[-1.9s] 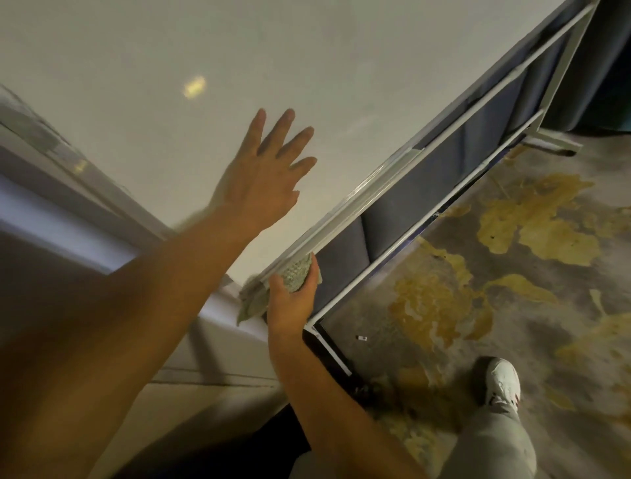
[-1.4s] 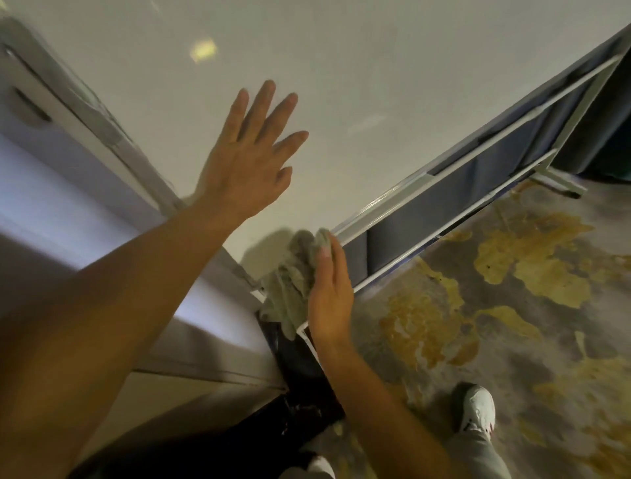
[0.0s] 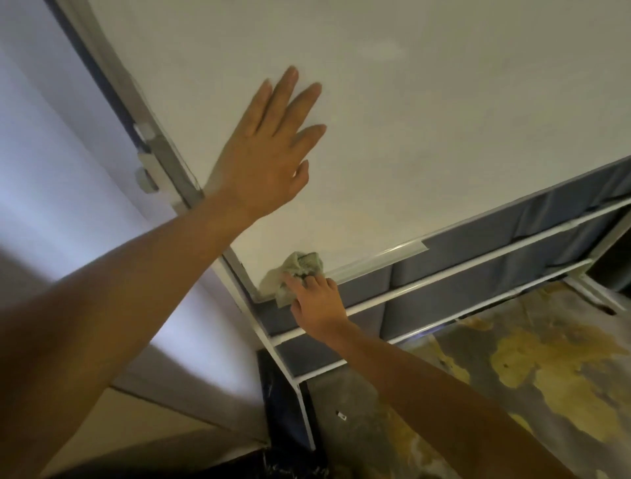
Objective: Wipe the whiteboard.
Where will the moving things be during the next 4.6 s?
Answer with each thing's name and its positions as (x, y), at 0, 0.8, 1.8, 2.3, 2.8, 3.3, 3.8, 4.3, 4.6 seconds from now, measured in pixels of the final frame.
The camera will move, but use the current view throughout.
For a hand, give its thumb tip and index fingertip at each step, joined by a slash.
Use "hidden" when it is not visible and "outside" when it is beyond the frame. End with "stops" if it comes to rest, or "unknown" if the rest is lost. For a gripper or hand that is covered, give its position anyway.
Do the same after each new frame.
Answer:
gray-green rag: (300, 272) (354, 261) hidden hidden hidden (320, 266) (323, 278) (344, 276) (380, 263)
left hand: (306, 154)/(316, 116) (292, 299)/(270, 274) unknown
right hand: (296, 303)/(288, 276) (354, 254)/(347, 225) unknown

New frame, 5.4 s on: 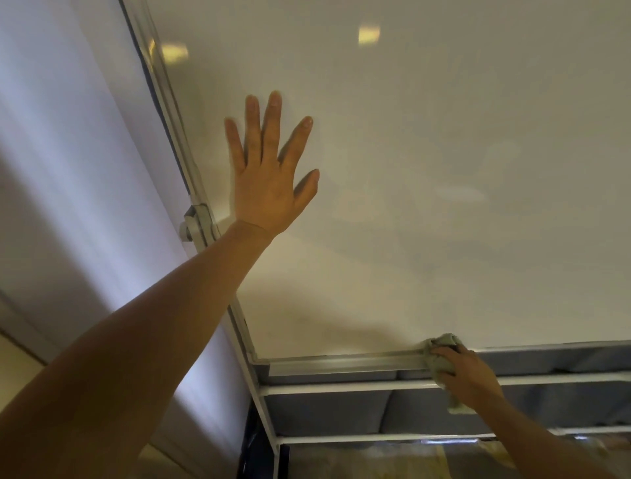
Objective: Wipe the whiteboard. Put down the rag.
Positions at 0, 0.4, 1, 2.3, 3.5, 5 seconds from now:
gray-green rag: (444, 362) (476, 363) (568, 365) outside outside outside
left hand: (313, 160)/(293, 113) (326, 179)/(302, 128) (562, 323)/(537, 319) outside outside outside
right hand: (437, 376)/(431, 357) (482, 345)/(482, 325) (587, 326)/(593, 306) outside outside outside

